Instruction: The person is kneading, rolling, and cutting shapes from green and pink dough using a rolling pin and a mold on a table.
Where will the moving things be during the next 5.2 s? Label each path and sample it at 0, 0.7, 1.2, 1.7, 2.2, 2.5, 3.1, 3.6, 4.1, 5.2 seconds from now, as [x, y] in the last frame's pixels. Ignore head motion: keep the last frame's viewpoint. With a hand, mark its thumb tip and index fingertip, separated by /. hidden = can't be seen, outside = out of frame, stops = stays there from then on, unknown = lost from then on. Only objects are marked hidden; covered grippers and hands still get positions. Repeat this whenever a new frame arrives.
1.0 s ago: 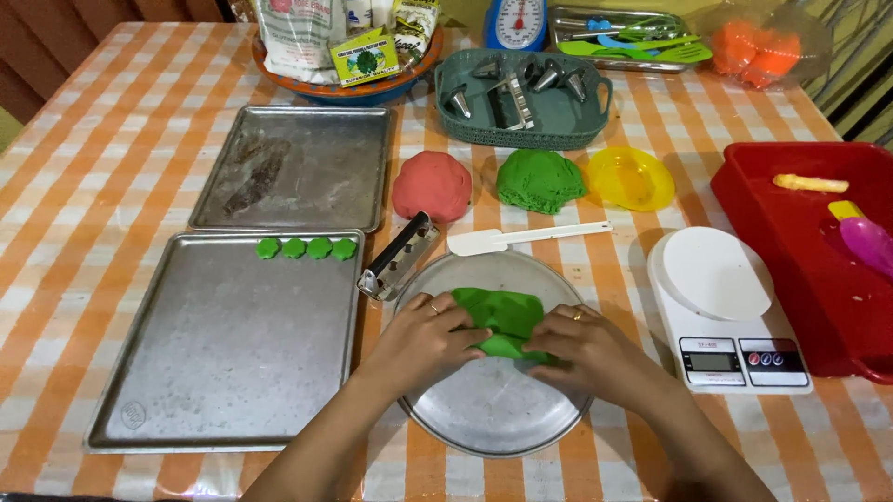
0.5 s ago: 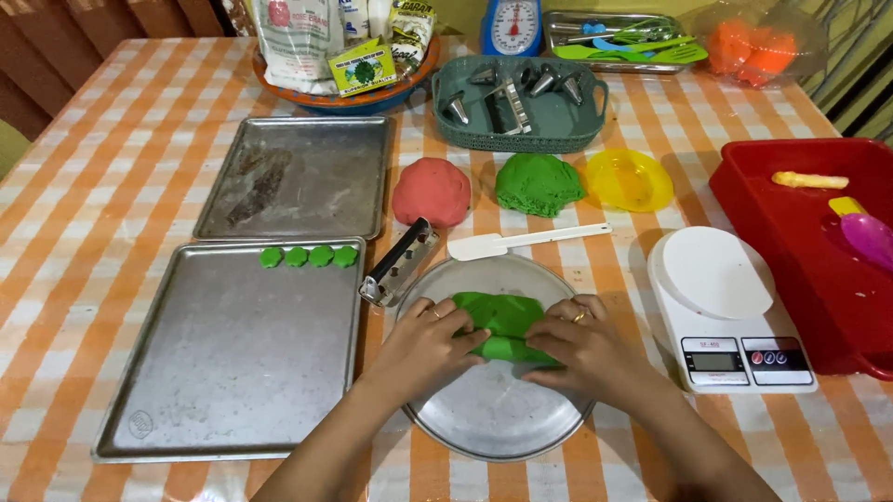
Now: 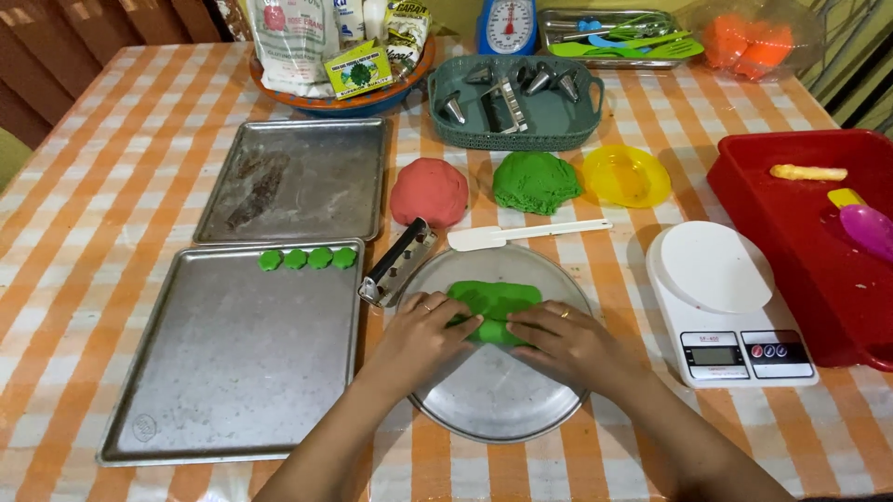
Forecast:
green dough sheet being shaped into a roll: [494, 312] [494, 335] [489, 332] [489, 348] [496, 346] [495, 343] [496, 340] [492, 342] [489, 337] [493, 319]
round metal plate: [498, 344] [493, 370] [484, 368] [489, 385] stops
left hand: [474, 345]/[476, 327] [476, 368]/[486, 346] [472, 354]/[480, 333] [471, 358]/[472, 344] [483, 366]/[486, 341] [484, 360]/[488, 335] [490, 361]/[478, 336] [489, 361]/[485, 333] [485, 361]/[488, 320] [474, 334]/[486, 300]
right hand: [507, 346]/[506, 329] [513, 368]/[507, 350] [503, 362]/[497, 341] [512, 370]/[508, 357] [510, 373]/[498, 346] [507, 365]/[495, 340] [503, 367]/[497, 335] [501, 364]/[489, 337] [502, 359]/[493, 324] [502, 339]/[499, 300]

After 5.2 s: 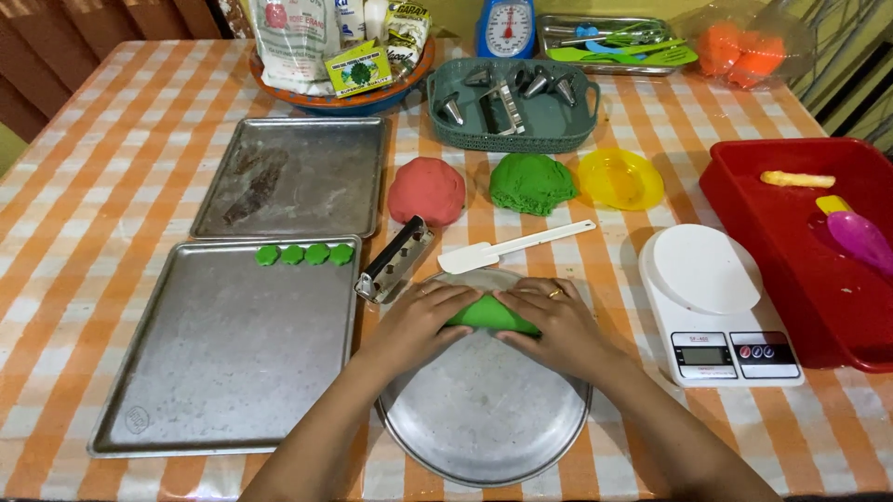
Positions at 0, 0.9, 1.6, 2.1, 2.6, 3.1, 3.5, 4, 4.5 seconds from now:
green dough sheet being shaped into a roll: [488, 315] [485, 347] [487, 333] [491, 333] [494, 332] [501, 333] [498, 334] [477, 332] [479, 333]
left hand: [470, 330]/[482, 296] [488, 359]/[490, 312] [488, 344]/[493, 333] [487, 338]/[489, 331] [486, 340]/[487, 332] [484, 343]/[482, 332] [481, 341]/[476, 327] [475, 341]/[465, 332] [468, 343]/[455, 339]
right hand: [497, 335]/[495, 297] [491, 368]/[486, 328] [492, 339]/[491, 330] [500, 345]/[497, 332] [508, 342]/[507, 334] [528, 340]/[523, 333] [530, 337]/[523, 327] [486, 342]/[480, 338] [475, 356]/[469, 330]

